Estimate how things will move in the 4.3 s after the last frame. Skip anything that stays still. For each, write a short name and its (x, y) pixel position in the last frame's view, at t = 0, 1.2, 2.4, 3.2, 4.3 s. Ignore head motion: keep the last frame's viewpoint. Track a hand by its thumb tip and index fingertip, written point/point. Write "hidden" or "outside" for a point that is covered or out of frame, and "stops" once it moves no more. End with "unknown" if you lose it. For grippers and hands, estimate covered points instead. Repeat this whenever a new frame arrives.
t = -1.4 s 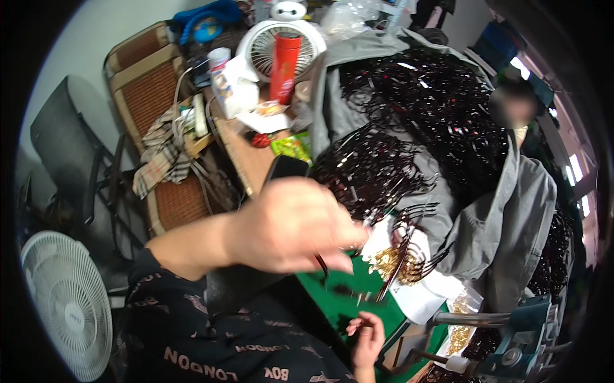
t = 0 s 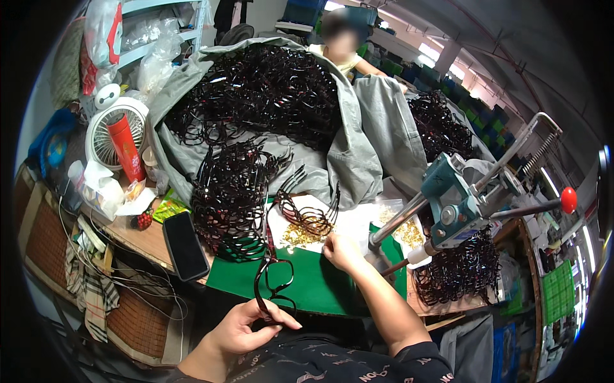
dark red eyeglass frame: (275, 285) (346, 328) (365, 281) (394, 266) (409, 255)
press lever with red knob: (528, 210) (528, 210) (528, 210) (528, 210) (517, 202)
small gold V-shaped ornament: hidden hidden hidden (403, 274) (411, 255)
left hand: (278, 329)/(281, 320) (358, 366)/(367, 331) (375, 303)/(379, 289) (415, 281)/(404, 242) (410, 264)/(404, 236)
right hand: (325, 248)/(328, 247) (358, 362)/(362, 358) (374, 308)/(375, 301) (409, 281)/(404, 274) (517, 237)/(516, 222)

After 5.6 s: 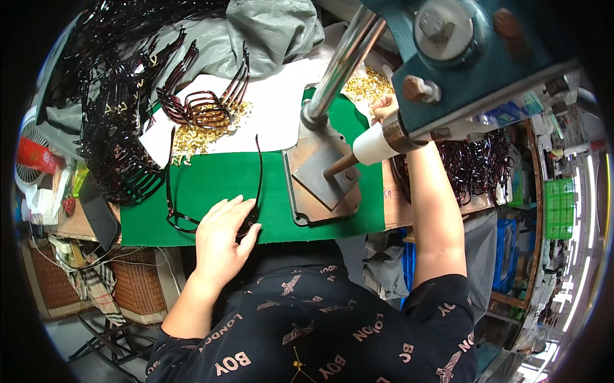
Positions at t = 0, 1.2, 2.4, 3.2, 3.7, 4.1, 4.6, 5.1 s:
dark red eyeglass frame: (203, 222) (201, 226) (282, 222) (287, 218) (362, 183) (368, 162) (280, 230) (232, 122)
small gold V-shaped ornament: hidden hidden (366, 221) (322, 224) (386, 162) hidden hidden hidden
left hand: (256, 226)/(251, 202) (256, 234)/(255, 212) (320, 245)/(314, 166) (322, 237)/(322, 166) (393, 197)/(361, 109) (394, 164)/(377, 104) (316, 193)/(296, 144) (230, 130)/(230, 123)
right hand: (386, 107)/(388, 101) (381, 105)/(384, 97) (372, 220)/(385, 191) (322, 230)/(324, 210) (425, 184)/(435, 160) unknown

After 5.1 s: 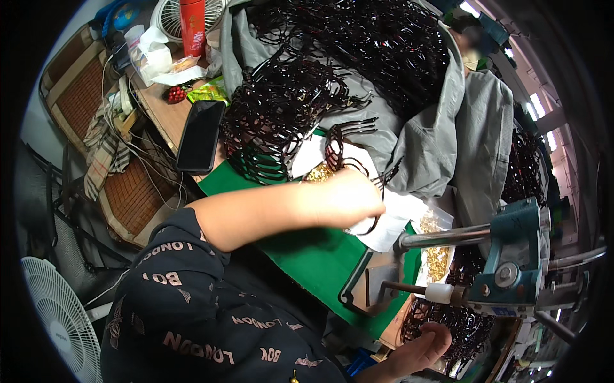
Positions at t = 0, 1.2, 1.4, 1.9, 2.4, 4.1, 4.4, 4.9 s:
small stack of eyeglass frames: (343, 153) (328, 90) (331, 96) hidden hidden hidden hidden hidden
dark red eyeglass frame: hidden hidden hidden hidden hidden (357, 277) (396, 288) (442, 300)
small gold V-shaped ornament: hidden hidden hidden hidden hidden (372, 294) (402, 288) hidden
left hand: (365, 212)/(368, 208) (304, 86)/(323, 80) (310, 90)/(323, 75) (271, 27)/(266, 28) unknown
right hand: (432, 332)/(438, 325) (411, 300)/(412, 294) (399, 304)/(402, 299) (376, 290)/(379, 283) (303, 205)/(313, 197) (369, 297)/(382, 293) (390, 317)/(391, 302) (514, 340)/(512, 329)

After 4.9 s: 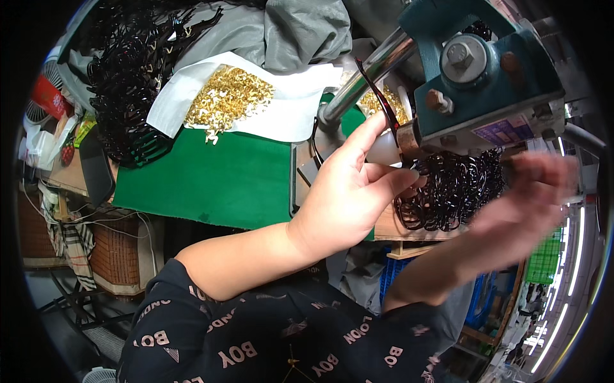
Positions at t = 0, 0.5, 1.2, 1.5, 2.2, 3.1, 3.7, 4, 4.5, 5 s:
dark red eyeglass frame: (389, 161) (382, 154) (214, 181) (211, 186) (266, 204) (368, 162) (264, 136) (233, 142) stops
press lever with red knob: (585, 137) (568, 157) (582, 135) hidden hidden (575, 147) hidden hidden hidden hidden
left hand: (405, 173)/(400, 112) (385, 176)/(378, 109) (264, 188)/(259, 154) (260, 201)/(265, 171) (306, 224)/(316, 157) (403, 175)/(394, 114) (263, 141)/(259, 117) (124, 35)/(125, 24) (133, 5)/(126, 12) unknown

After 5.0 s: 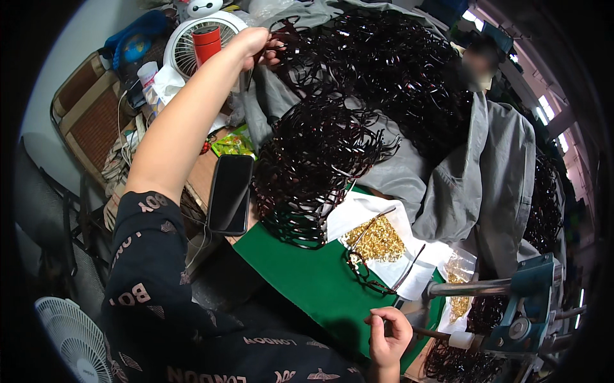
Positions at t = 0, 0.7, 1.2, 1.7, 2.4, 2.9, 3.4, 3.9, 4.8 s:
dark red eyeglass frame: (370, 276) (370, 276) (368, 271) (394, 240) stops
dark red eyeglass frame: (269, 50) (280, 74) hidden hidden (314, 309) (351, 308) (360, 302) (368, 313) (425, 341)
left hand: (267, 34)/(278, 40) (310, 61)/(306, 63) outside unknown
right hand: (374, 316)/(374, 312) (370, 311)/(372, 307) (361, 278)/(370, 270) (365, 261)/(380, 258) (348, 268)/(357, 261) (378, 289)/(382, 286) (385, 294)/(389, 291) (388, 328)/(394, 323) (415, 367)/(418, 346)

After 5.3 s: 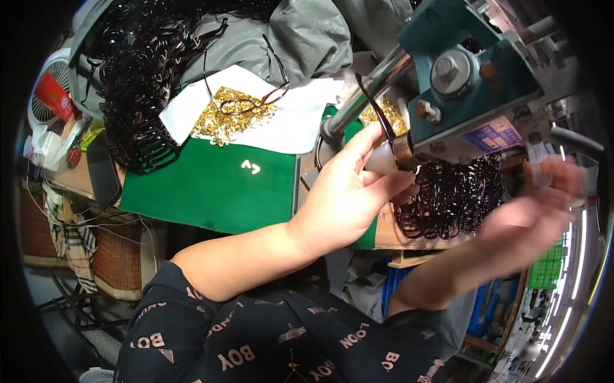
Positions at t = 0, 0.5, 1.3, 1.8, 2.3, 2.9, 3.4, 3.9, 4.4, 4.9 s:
dark red eyeglass frame: (384, 165) (378, 161) (206, 186) (206, 191) (212, 196) (238, 195) (237, 196) (253, 204) (329, 208) (364, 172)
press lever with red knob: (578, 143) (576, 142) (574, 140) (574, 140) (574, 140) (574, 140) (574, 140) (574, 140) (574, 140) (546, 163)
small gold V-shaped ornament: hidden hidden hidden hidden hidden (295, 195) (285, 200) (294, 206) (357, 209) hidden
left hand: (403, 170)/(398, 126) (383, 174)/(385, 135) (252, 199)/(241, 161) (249, 208)/(249, 188) (253, 214)/(256, 179) (281, 207)/(278, 158) (275, 203)/(270, 163) (291, 229)/(287, 154) (343, 238)/(349, 161) (394, 189)/(386, 124)

